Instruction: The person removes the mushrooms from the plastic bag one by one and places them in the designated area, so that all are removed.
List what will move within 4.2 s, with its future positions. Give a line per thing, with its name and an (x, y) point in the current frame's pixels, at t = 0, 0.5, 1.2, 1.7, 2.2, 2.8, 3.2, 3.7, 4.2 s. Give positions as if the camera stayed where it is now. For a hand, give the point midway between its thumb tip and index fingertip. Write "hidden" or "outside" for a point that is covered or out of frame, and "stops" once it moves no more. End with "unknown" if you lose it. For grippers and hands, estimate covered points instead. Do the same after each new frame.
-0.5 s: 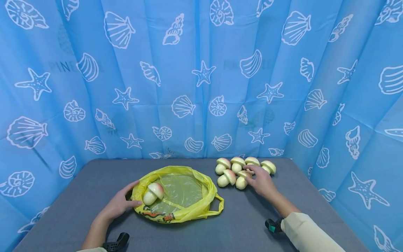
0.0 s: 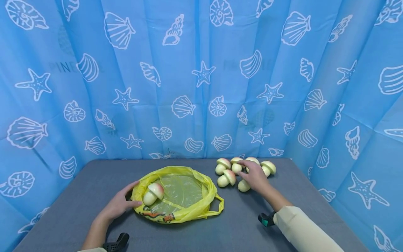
right hand: (241, 168) (233, 163) (210, 159) (196, 161) (183, 163) (170, 170) (165, 175) (157, 183) (157, 187)

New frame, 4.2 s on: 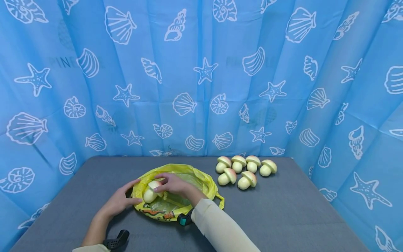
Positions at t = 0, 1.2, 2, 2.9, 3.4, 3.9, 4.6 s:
cream toy mushroom with reddish cap: (153, 191) (173, 184) (192, 173) (228, 177) (247, 183) (258, 187) (265, 186)
right hand: (158, 185) (177, 178) (198, 169) (237, 171) (254, 176) (264, 180) (271, 180)

